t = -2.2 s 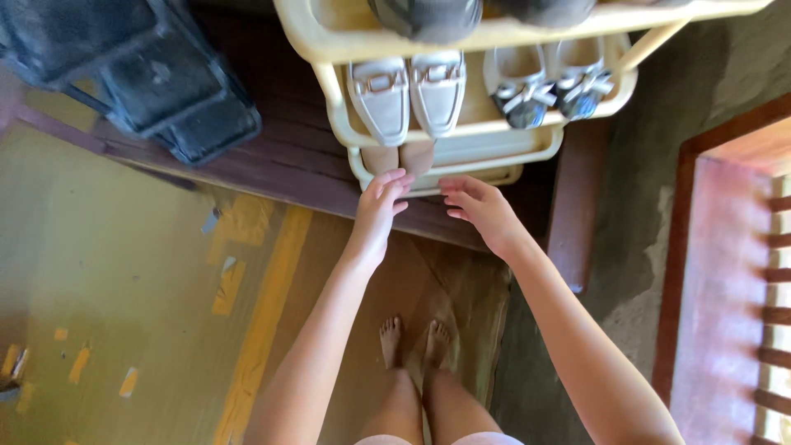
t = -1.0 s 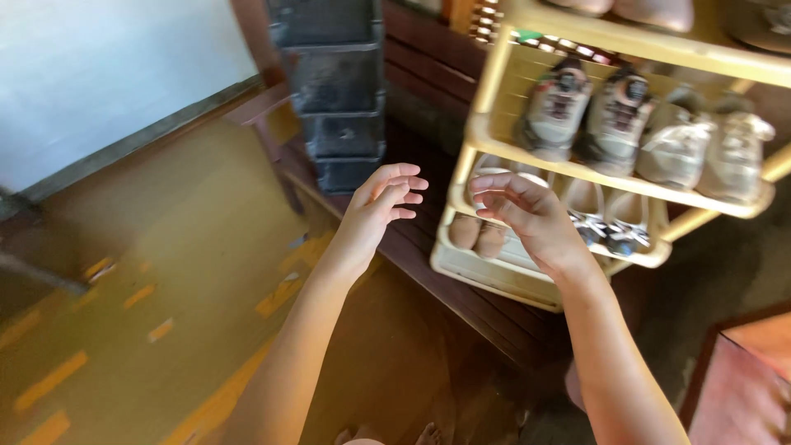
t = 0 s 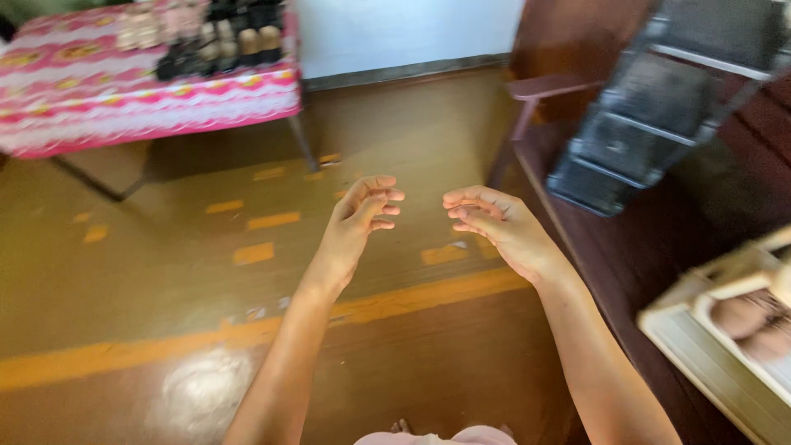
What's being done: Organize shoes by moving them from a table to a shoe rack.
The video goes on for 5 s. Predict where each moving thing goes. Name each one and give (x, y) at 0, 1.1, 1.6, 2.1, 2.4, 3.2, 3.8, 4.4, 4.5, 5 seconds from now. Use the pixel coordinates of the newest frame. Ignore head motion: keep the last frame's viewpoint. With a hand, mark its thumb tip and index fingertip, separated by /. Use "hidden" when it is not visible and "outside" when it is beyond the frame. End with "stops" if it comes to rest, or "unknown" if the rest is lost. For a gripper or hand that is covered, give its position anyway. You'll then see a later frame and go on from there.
left hand: (380, 195)/(394, 185) (136, 203)/(144, 189) (28, 189)/(39, 177) outside outside outside outside outside outside outside
right hand: (459, 212)/(445, 202) (202, 167)/(192, 167) (82, 157)/(78, 159) (25, 102)/(20, 102) outside outside outside outside outside outside

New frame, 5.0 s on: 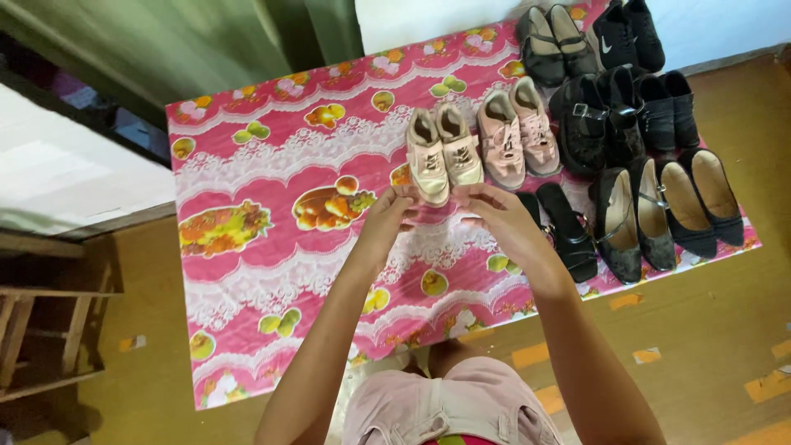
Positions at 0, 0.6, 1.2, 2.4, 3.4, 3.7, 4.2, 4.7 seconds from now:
cream and pink strap sneaker: (426, 158) (426, 158) (416, 184) (440, 172) (523, 226) (587, 273) (727, 439) outside
left hand: (408, 199)/(417, 195) (403, 190)/(403, 185) (417, 189)/(407, 179) (424, 183)/(415, 163) (489, 266)/(491, 221) (554, 315)/(568, 271) outside outside
right hand: (467, 201)/(458, 193) (436, 196)/(437, 187) (424, 192)/(430, 185) (439, 193)/(451, 170) (500, 297)/(535, 270) (570, 360)/(614, 338) outside outside

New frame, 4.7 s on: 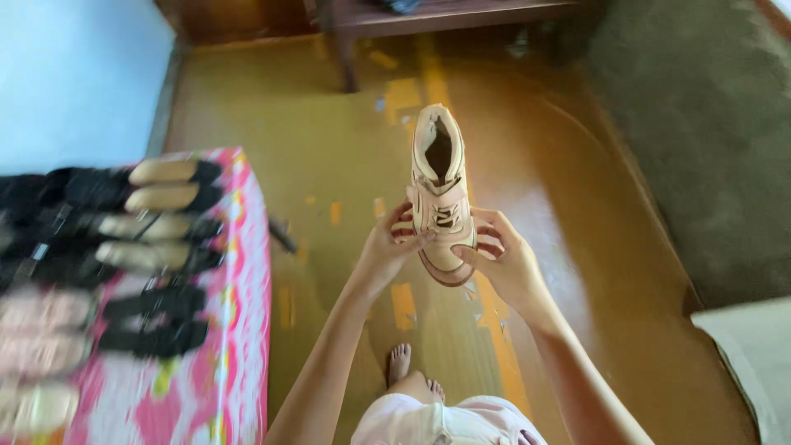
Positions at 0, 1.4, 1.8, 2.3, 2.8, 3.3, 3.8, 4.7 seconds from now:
cream and pink strap sneaker: (441, 198) (768, 141) outside outside outside outside outside outside
left hand: (432, 235)/(414, 204) (750, 161)/(731, 143) (776, 98)/(755, 84) outside/(784, 7) outside outside outside outside
right hand: (456, 251)/(465, 213) (780, 176)/outside outside outside outside outside outside outside

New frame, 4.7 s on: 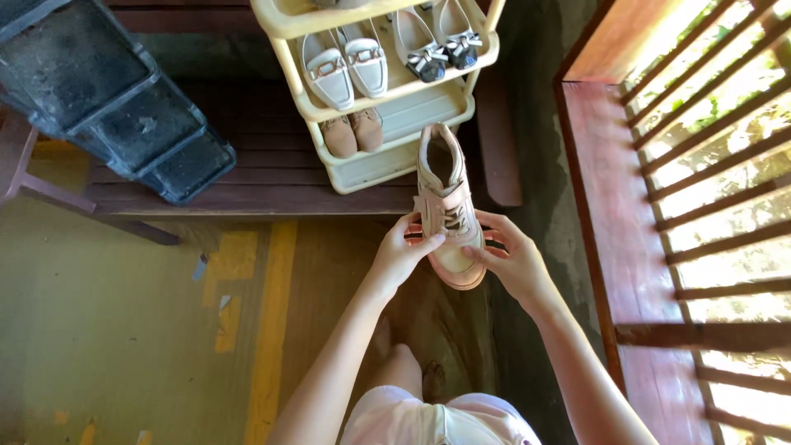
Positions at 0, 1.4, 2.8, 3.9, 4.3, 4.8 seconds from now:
cream and pink strap sneaker: (446, 208) (427, 103) (414, 100) (398, 83) stops
left hand: (440, 237)/(430, 213) (427, 108)/(408, 109) (419, 114)/(399, 105) outside (314, 8)/outside (108, 195)/(128, 167)
right hand: (464, 250)/(469, 214) (438, 102)/(436, 90) (430, 110)/(428, 104) outside outside (243, 107)/(221, 107)

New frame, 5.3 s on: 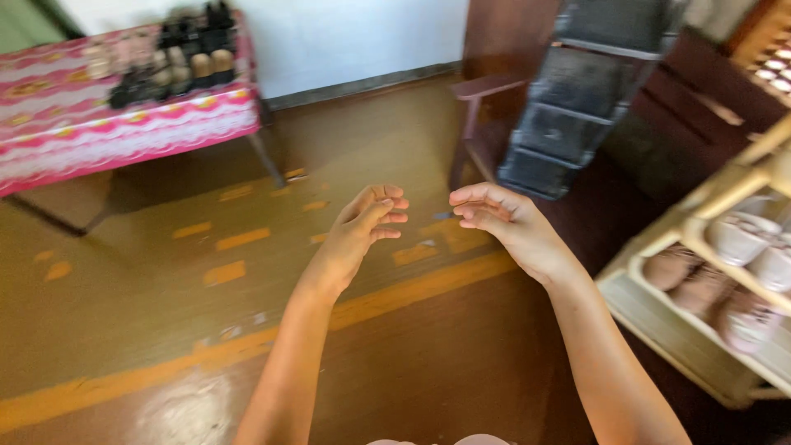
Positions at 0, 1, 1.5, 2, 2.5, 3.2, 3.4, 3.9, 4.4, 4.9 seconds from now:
left hand: (386, 201)/(401, 197) (139, 217)/(158, 207) (2, 251)/(23, 240) outside outside outside outside outside outside outside
right hand: (465, 217)/(453, 202) (225, 193)/(218, 191) (87, 200)/(80, 205) outside outside outside outside outside outside outside

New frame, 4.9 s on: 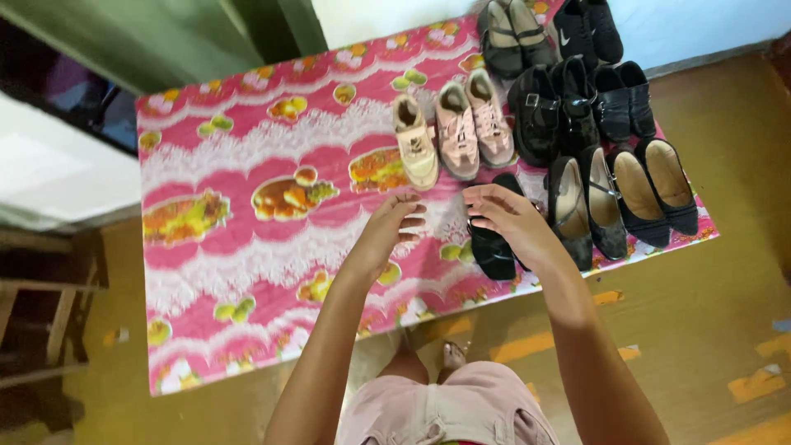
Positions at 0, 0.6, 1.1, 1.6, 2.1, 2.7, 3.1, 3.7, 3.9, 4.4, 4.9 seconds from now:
cream and pink strap sneaker: (415, 143) (415, 143) (411, 177) (410, 189) (412, 178) (458, 117) (486, 129) (538, 190) (576, 222) (746, 415) outside
left hand: (410, 205)/(419, 201) (400, 174)/(405, 175) (404, 172)/(396, 165) (416, 180)/(402, 167) (413, 174)/(397, 155) (450, 136)/(436, 88) (451, 162)/(448, 106) (487, 223)/(502, 165) (527, 263)/(556, 203) outside outside
right hand: (478, 205)/(469, 198) (446, 167)/(439, 163) (430, 181)/(434, 167) (414, 186)/(431, 166) (422, 175)/(433, 155) (470, 142)/(493, 102) (474, 176)/(506, 136) (512, 246)/(559, 216) (557, 293)/(607, 267) outside outside

